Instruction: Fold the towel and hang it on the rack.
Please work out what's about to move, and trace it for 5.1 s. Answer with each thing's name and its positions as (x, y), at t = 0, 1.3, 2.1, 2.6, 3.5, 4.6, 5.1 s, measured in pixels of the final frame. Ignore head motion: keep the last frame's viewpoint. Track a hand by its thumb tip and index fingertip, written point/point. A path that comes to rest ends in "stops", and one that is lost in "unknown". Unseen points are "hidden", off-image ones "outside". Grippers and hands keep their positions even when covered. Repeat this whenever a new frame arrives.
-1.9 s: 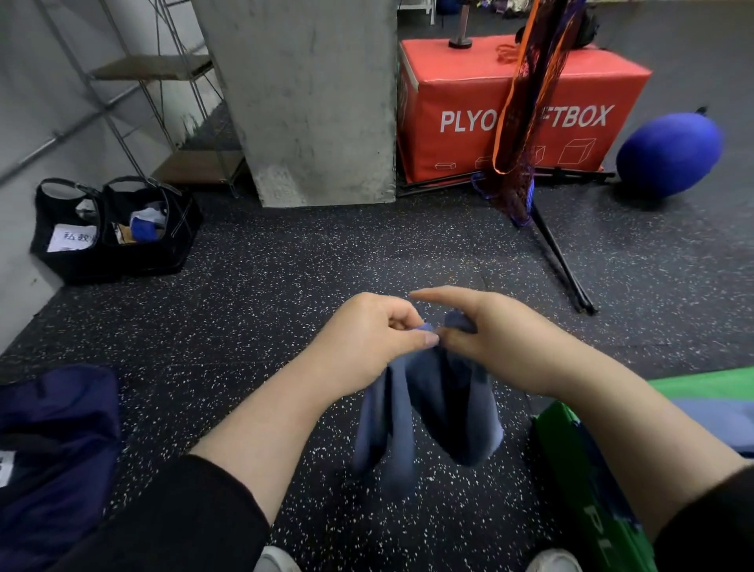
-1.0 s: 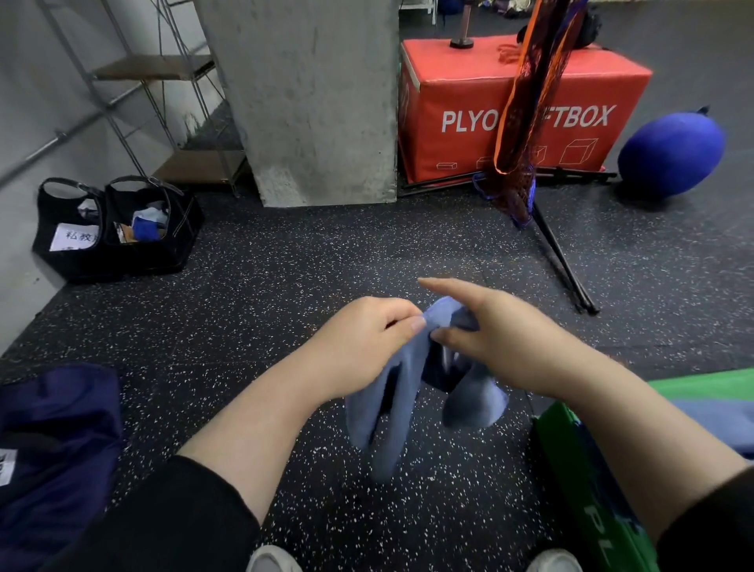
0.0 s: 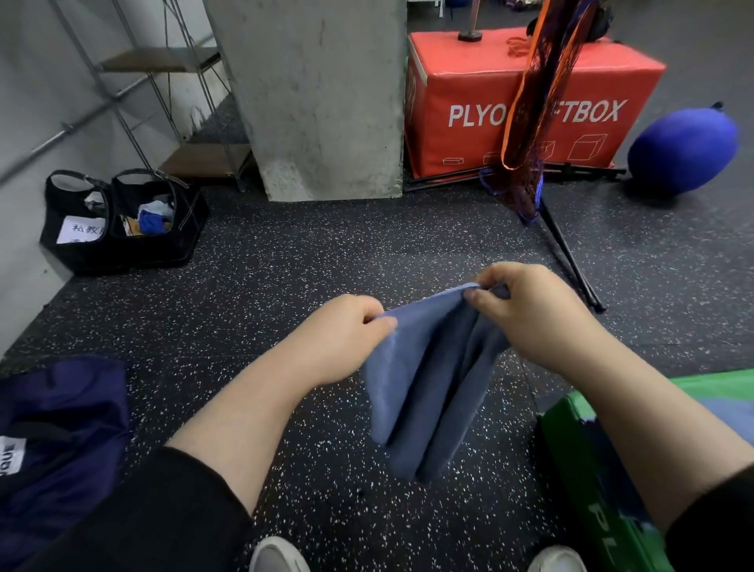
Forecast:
blue microfiber towel: (431, 375) (421, 378) (408, 381) (422, 377) (416, 385) (391, 373) (363, 403)
left hand: (392, 319)/(372, 343) (391, 289)/(384, 308) (423, 297)/(427, 303) (423, 296)/(438, 286) (430, 338)/(430, 338) (218, 358)/(256, 351) (226, 349)/(261, 337)
right hand: (466, 290)/(474, 298) (468, 338)/(480, 344) (425, 304)/(417, 320) (437, 295)/(429, 316) (458, 310)/(458, 314) (516, 291)/(500, 297) (516, 319)/(512, 332)

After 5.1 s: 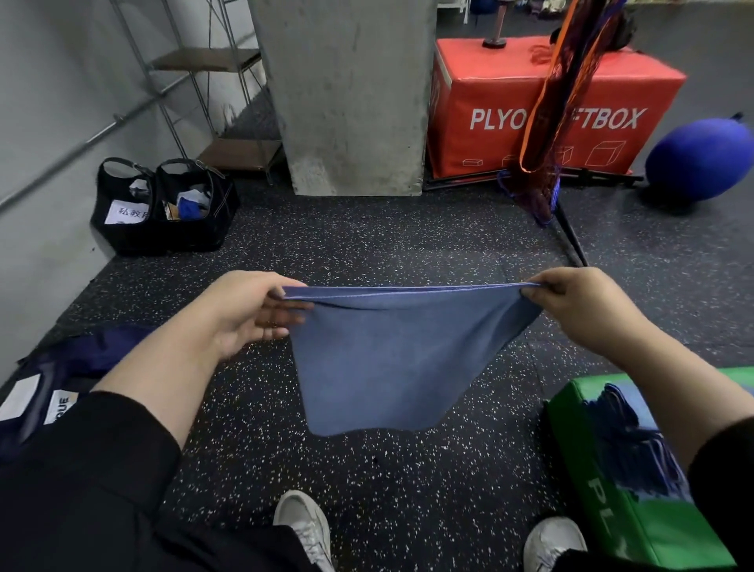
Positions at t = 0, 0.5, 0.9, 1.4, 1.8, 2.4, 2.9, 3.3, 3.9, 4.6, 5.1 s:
blue microfiber towel: (395, 351) (424, 310) (416, 321) (389, 340) (407, 357) (455, 324) (458, 333) (432, 323) (417, 341) (435, 325) (448, 330)
left hand: (283, 300)/(311, 293) (302, 266)/(300, 282) (301, 248)/(309, 262) (416, 262)/(429, 270) (425, 268)/(423, 259) (400, 324)/(394, 326) (324, 286)/(338, 289) (325, 250)/(326, 269) (315, 255)/(315, 274) (435, 260)/(438, 264) (462, 282)/(465, 280)
right hand: (529, 287)/(525, 299) (553, 274)/(540, 275) (555, 279)/(545, 286) (461, 308)/(462, 268) (410, 291)/(425, 302) (496, 246)/(490, 255) (560, 261)/(550, 268) (537, 270)/(552, 280) (526, 277)/(518, 283) (455, 272)/(451, 290) (455, 262)/(438, 269)

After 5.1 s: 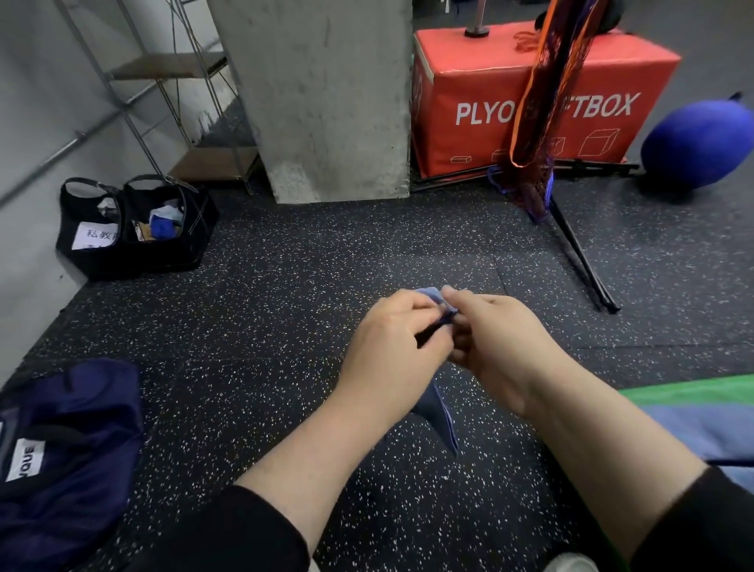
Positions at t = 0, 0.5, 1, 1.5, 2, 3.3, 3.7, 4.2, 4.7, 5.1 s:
blue microfiber towel: (434, 383) (430, 376) (407, 353) (429, 370) (412, 370) (435, 372) (474, 389) (485, 407) (476, 401) (468, 393)
left hand: (447, 326)/(452, 320) (413, 356)/(402, 344) (390, 314)/(350, 323) (388, 309)/(386, 315) (390, 316)/(388, 328) (445, 377)/(439, 335) (434, 445)/(449, 403) (448, 459)/(457, 437) (476, 415)/(476, 373) (482, 412)/(478, 364)
right hand: (438, 299)/(418, 309) (453, 316)/(433, 325) (465, 296)/(457, 305) (469, 293)/(458, 295) (445, 310)/(446, 320) (449, 283)/(447, 282) (545, 256)/(543, 258) (566, 267)/(559, 267) (439, 337)/(484, 325) (448, 321)/(490, 305)

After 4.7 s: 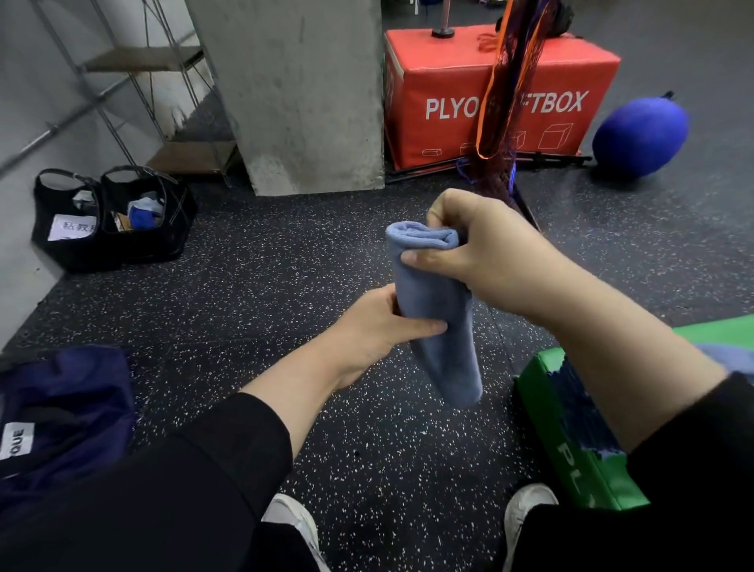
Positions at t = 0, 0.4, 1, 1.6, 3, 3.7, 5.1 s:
blue microfiber towel: (436, 313) (430, 307) (462, 297) (482, 305) outside outside hidden
left hand: (438, 330)/(438, 301) (443, 328)/(440, 296) (414, 374)/(415, 352) (396, 353)/(391, 351) outside outside outside
right hand: (405, 256)/(437, 243) (410, 243)/(441, 230) (535, 187)/(540, 195) (589, 237)/(581, 240) outside outside unknown

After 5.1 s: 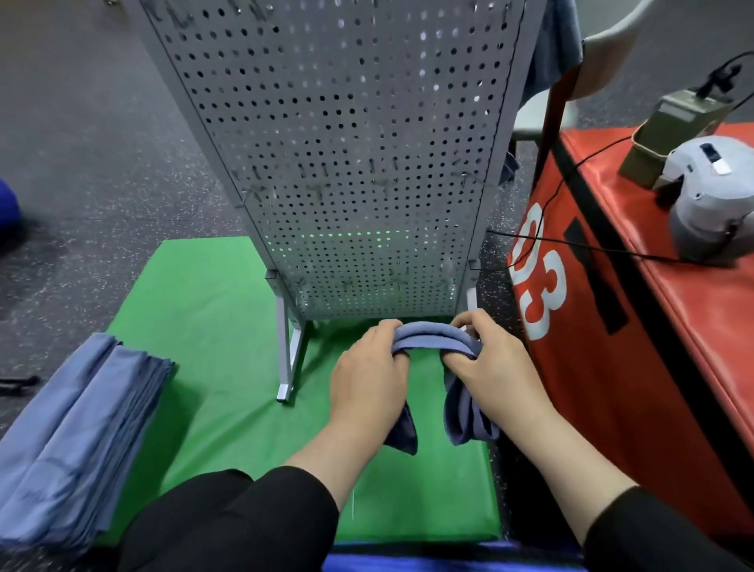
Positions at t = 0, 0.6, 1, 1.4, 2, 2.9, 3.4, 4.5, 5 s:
blue microfiber towel: (436, 344) (429, 337) (437, 296) (445, 286) (441, 308) (451, 300) stops
blue microfiber towel: (49, 407) (49, 407) (49, 407) (49, 407) (49, 407) (49, 407) (49, 407) outside outside
left hand: (396, 348)/(402, 326) (400, 336)/(403, 319) (401, 296)/(404, 286) (409, 281)/(414, 277) (422, 330)/(420, 293) (79, 382)/(92, 380) outside/(12, 428) outside outside
right hand: (452, 355)/(455, 339) (443, 336)/(440, 327) (455, 292)/(454, 289) (457, 288)/(457, 270) (437, 329)/(443, 296) (127, 366)/(127, 344) (101, 417)/(90, 403) (51, 419)/(29, 366) (20, 352)/(10, 338)

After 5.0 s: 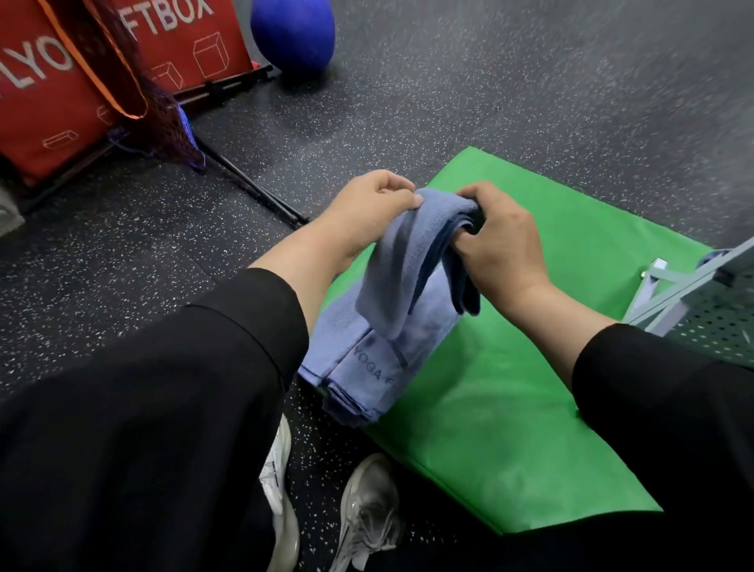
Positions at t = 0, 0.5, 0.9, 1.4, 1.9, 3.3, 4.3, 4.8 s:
blue microfiber towel: (422, 236) (632, 304) outside outside outside outside outside hidden
left hand: (416, 206)/(417, 197) (588, 310)/(575, 236) outside outside outside outside (690, 348)/(689, 339) (397, 307)/(385, 300)
right hand: (460, 226)/(454, 204) (618, 283)/(633, 284) outside outside outside outside outside (454, 330)/(441, 296)

